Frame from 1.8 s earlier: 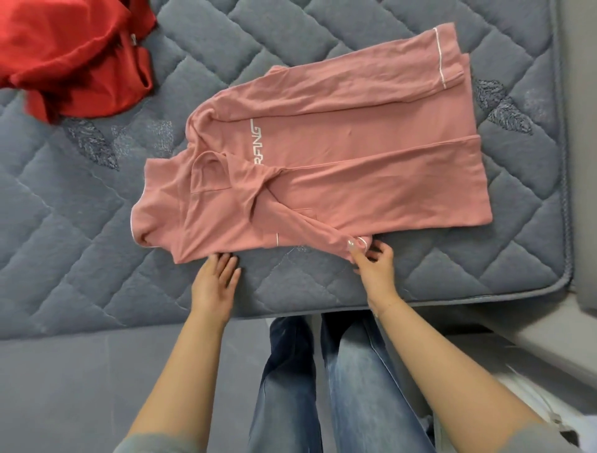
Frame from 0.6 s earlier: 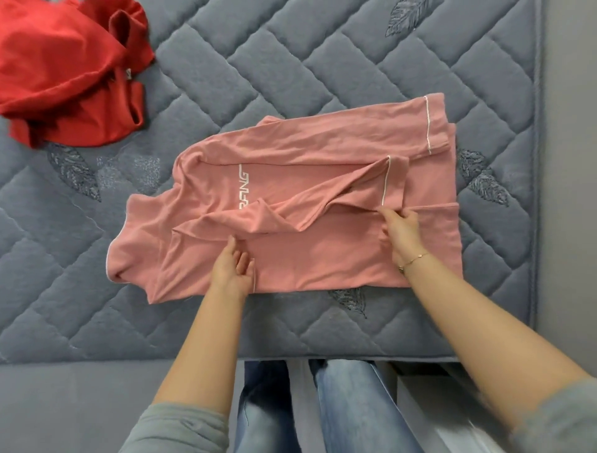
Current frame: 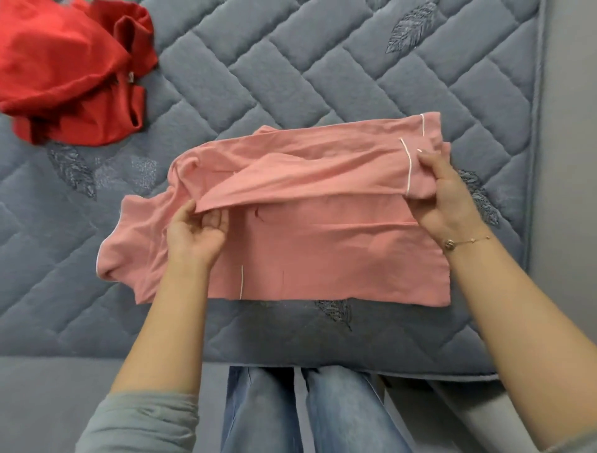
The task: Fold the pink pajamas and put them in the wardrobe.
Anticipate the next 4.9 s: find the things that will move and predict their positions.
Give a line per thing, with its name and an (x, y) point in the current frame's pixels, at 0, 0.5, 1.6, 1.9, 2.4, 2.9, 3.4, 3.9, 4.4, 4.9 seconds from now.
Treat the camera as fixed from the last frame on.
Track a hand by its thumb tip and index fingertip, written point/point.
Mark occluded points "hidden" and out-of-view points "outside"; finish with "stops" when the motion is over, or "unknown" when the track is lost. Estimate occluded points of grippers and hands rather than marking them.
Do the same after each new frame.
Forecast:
pink pajama top: (285, 215) (292, 215) (295, 211) (293, 211) (286, 206) (301, 213) (289, 237) (271, 237) (248, 216) (254, 233)
left hand: (205, 199)/(201, 200) (221, 265)/(225, 264) (267, 222)/(261, 198) (270, 157)/(261, 133) (180, 73)/(180, 79) (267, 157)/(257, 139) (249, 223)/(251, 221) (203, 173)/(194, 155) (190, 174)/(189, 171) (162, 219)/(170, 206)
right hand: (411, 157)/(415, 147) (428, 261)/(432, 248) (391, 241)/(396, 220) (383, 148)/(385, 151) (360, 108)/(352, 93) (425, 165)/(423, 158) (449, 251)/(441, 244) (336, 173)/(333, 170) (331, 77)/(328, 79) (377, 261)/(381, 247)

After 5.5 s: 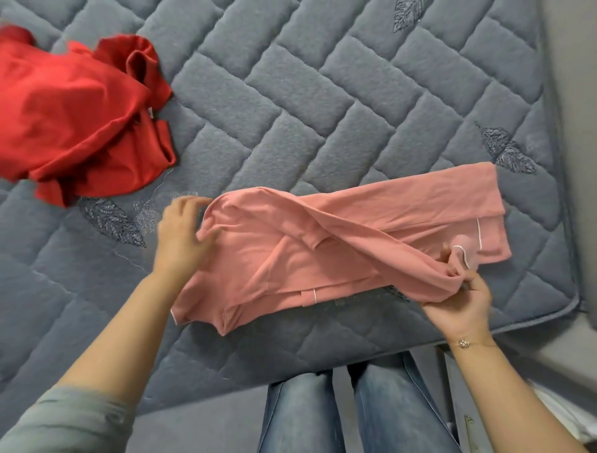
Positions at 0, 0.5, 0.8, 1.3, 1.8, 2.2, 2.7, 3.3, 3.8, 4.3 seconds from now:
pink pajama top: (340, 248) (356, 259) (352, 260) (345, 245) (343, 243) (345, 242) (349, 247) (343, 247) (413, 244) (460, 241)
left hand: (218, 229)/(212, 203) (257, 275)/(260, 273) (251, 293)/(267, 280) (260, 243)/(253, 230) (255, 236)/(236, 224) (314, 243)/(300, 256) (306, 256)/(292, 268) (419, 242)/(411, 204) (476, 206)/(458, 190) (504, 220)/(491, 215)
right hand: (451, 257)/(450, 245) (510, 278)/(480, 272) (488, 290)/(469, 269) (470, 221)/(479, 218) (473, 215)/(481, 211) (477, 204)/(478, 207) (493, 228)/(499, 240) (493, 223)/(499, 222) (488, 238)/(492, 233) (509, 267)/(520, 257)

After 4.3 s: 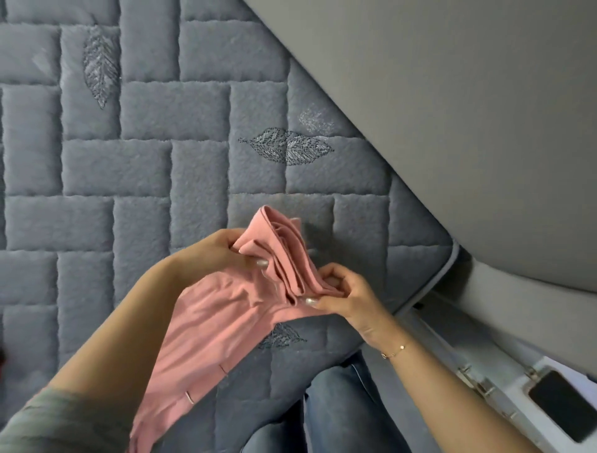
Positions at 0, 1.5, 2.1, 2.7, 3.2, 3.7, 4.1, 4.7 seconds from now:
pink pajama top: (215, 332) (100, 420) (129, 389) outside (139, 394) (113, 423) (139, 394) (122, 406)
left hand: (264, 269)/(269, 255) (23, 452)/(50, 435) (76, 402)/(69, 405) outside (138, 447)/(141, 443) (30, 399)/(39, 404) (76, 345)/(78, 351) (29, 394)/(54, 387)
right hand: (307, 303)/(314, 286) outside outside/(102, 436) outside/(73, 433) (183, 408)/(188, 400) (117, 356)/(121, 349) (106, 336)/(123, 341) (88, 326)/(112, 293)

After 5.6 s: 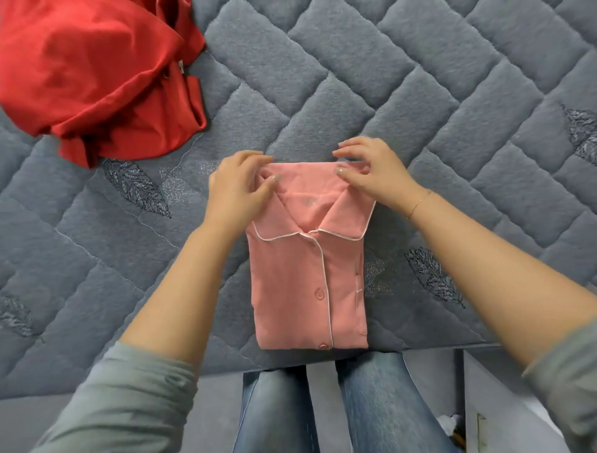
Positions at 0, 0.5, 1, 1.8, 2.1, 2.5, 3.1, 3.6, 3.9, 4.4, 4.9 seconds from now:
left hand: (273, 176)/(271, 157) (281, 174)/(276, 174) (259, 256)/(261, 260) (253, 201)/(253, 214) (243, 199)/(238, 208) (299, 223)/(292, 223) unknown
right hand: (336, 168)/(333, 154) (327, 162)/(341, 176) (354, 242)/(352, 248) (373, 203)/(370, 213) (406, 199)/(378, 208) (337, 216)/(343, 211) unknown

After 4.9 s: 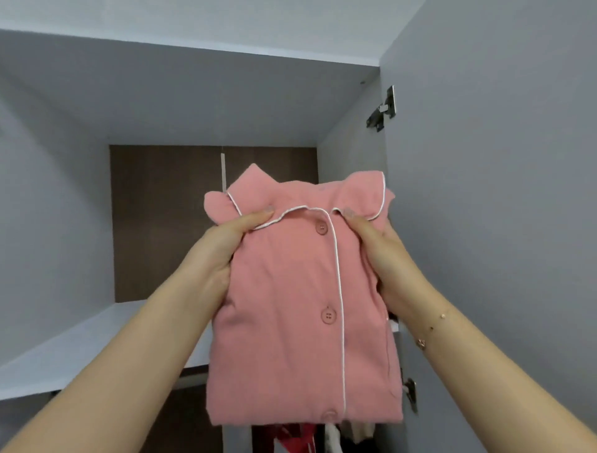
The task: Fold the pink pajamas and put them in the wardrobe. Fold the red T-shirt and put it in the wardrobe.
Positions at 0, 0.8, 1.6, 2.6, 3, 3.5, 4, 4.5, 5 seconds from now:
pink pajama top: (303, 299) (327, 255) (317, 250) hidden hidden hidden hidden hidden hidden
left hand: (281, 217)/(278, 217) (292, 248)/(297, 241) (322, 263)/(323, 245) unknown
right hand: (340, 210)/(342, 203) (348, 241)/(338, 231) (356, 246)/(347, 249) unknown

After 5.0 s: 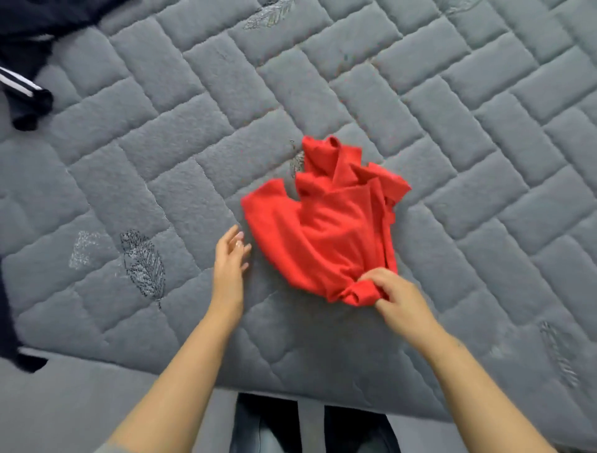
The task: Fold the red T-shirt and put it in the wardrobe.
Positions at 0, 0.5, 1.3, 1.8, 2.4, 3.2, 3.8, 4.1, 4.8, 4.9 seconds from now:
red T-shirt: (331, 224) (351, 292) (343, 307) (354, 320) outside hidden (551, 173) (399, 226) (398, 228) (412, 222)
left hand: (241, 240)/(243, 224) (349, 277)/(331, 263) (313, 260)/(294, 244) (337, 234)/(327, 256) unknown
right hand: (377, 300)/(355, 282) (395, 302)/(407, 280) (405, 297)/(405, 291) (424, 278)/(421, 274) unknown

